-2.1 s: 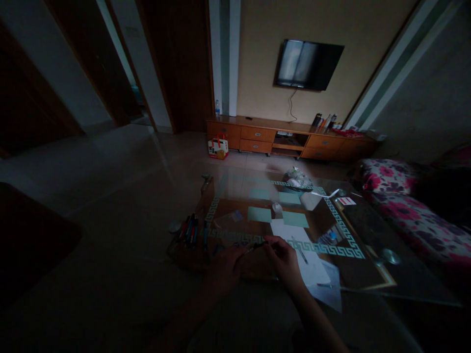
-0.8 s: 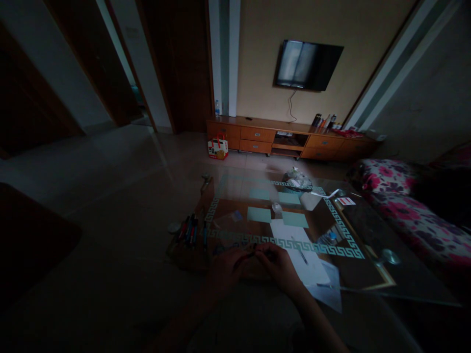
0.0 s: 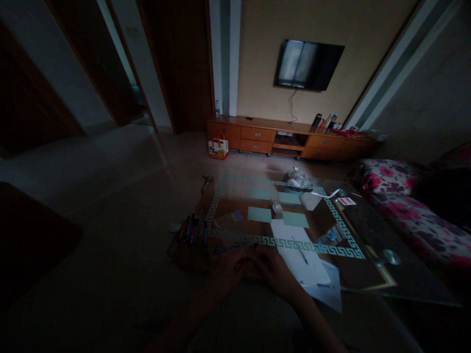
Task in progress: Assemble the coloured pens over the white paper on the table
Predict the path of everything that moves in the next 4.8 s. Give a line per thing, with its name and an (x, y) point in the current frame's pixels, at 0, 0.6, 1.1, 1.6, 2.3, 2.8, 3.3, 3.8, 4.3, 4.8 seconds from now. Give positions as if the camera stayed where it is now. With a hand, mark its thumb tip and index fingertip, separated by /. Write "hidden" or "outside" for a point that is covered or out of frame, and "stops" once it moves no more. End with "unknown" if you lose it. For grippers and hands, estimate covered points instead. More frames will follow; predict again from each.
red and black pen: (246, 260) (246, 260) (246, 261) (246, 263) (240, 250) (240, 251) stops
left hand: (246, 265)/(251, 261) (248, 265)/(253, 261) (247, 265)/(253, 263) (248, 267)/(253, 265) (238, 256)/(241, 252) stops
right hand: (255, 259)/(254, 262) (255, 259)/(254, 264) (254, 260)/(252, 262) (254, 259)/(252, 268) (257, 260)/(257, 244) (253, 272)/(251, 248) (266, 254)/(262, 240) (269, 247)/(267, 243) (268, 249)/(266, 243) (273, 241)/(270, 235)

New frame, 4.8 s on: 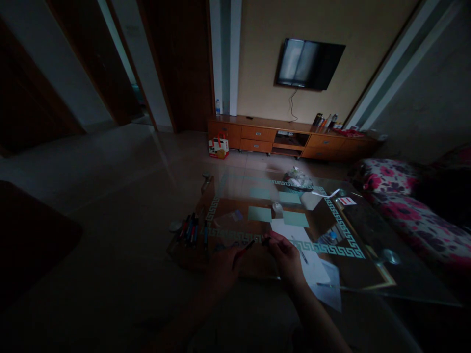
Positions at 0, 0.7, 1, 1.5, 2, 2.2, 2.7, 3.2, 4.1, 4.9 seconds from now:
right hand: (273, 241)/(270, 234) (273, 240)/(271, 234) (272, 241)/(271, 235) (269, 243)/(268, 237) (270, 243)/(269, 238) (269, 242)/(268, 238) (261, 248)/(262, 245) (259, 249)/(258, 247) (271, 242)/(271, 243) (269, 242)/(268, 242)

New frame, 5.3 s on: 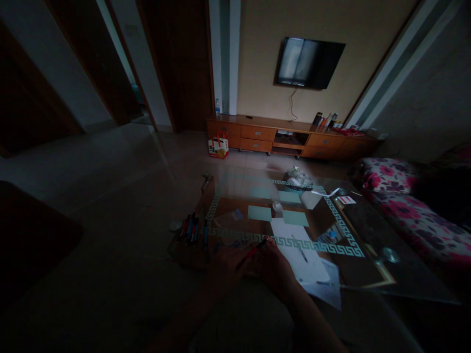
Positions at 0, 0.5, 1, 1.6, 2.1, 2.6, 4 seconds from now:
red and black pen: (251, 253) (248, 251) (238, 243) (238, 246) (240, 249) (245, 249) (247, 251)
left hand: (248, 260)/(252, 252) (244, 257)/(250, 245) (237, 246)/(239, 240) (236, 249)/(238, 249) (239, 252)/(242, 247) (244, 254)/(248, 246) (244, 257)/(249, 250)
right hand: (268, 242)/(265, 242) (255, 250)/(257, 253) (256, 254)/(252, 244) (253, 261)/(244, 247) (258, 249)/(256, 246) (263, 244)/(263, 242) (258, 249)/(256, 246)

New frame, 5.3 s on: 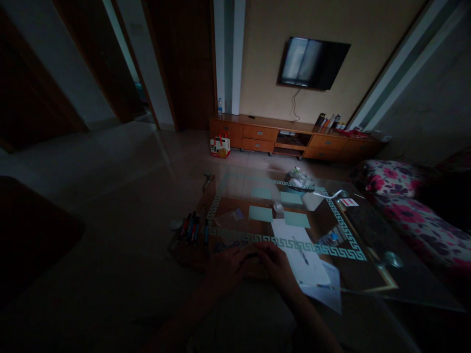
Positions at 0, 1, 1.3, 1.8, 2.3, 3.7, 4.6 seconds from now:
red and black pen: (249, 256) (250, 259) (251, 260) (253, 258) (253, 260) (257, 266) (264, 258)
left hand: (247, 261)/(254, 251) (247, 264)/(255, 254) (247, 266)/(255, 256) (247, 259)/(250, 260) (246, 261)/(248, 261) (252, 289)/(263, 255) (250, 286)/(264, 259)
right hand: (259, 251)/(256, 247) (260, 253)/(256, 247) (259, 252)/(255, 248) (262, 251)/(257, 245) (262, 252)/(255, 247) (266, 243)/(263, 253) (265, 245)/(262, 254)

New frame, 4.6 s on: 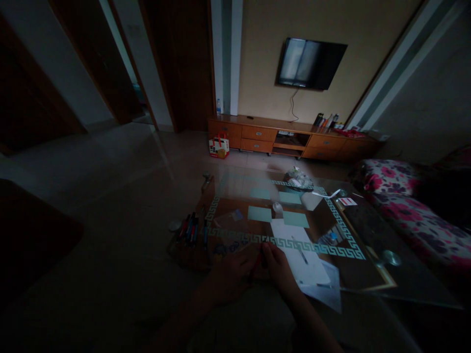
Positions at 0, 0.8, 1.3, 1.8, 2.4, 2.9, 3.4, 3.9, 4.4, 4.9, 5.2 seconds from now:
red and black pen: (263, 258) (308, 258) (303, 254) stops
blue and black pen: (205, 231) (205, 231) (205, 231) (205, 231) (207, 230) (210, 232) (225, 235) (241, 248) (245, 255) stops
left hand: (249, 287)/(263, 260) (244, 278)/(244, 275) (226, 251)/(225, 251) (202, 235)/(203, 237) (208, 240)/(210, 238) (202, 246)/(210, 234) (214, 245)/(221, 236) (229, 251)/(234, 245) (233, 259)/(239, 251) (235, 262)/(235, 254) (235, 262)/(234, 256)
right hand: (264, 245)/(261, 255) (304, 244)/(305, 242) (300, 241)/(302, 239) (294, 239)/(294, 237) (285, 247)/(282, 246) (279, 249)/(277, 249) (276, 253)/(273, 251) (265, 246)/(262, 253) (260, 249)/(261, 266) (255, 252)/(256, 270) (254, 254)/(255, 271)

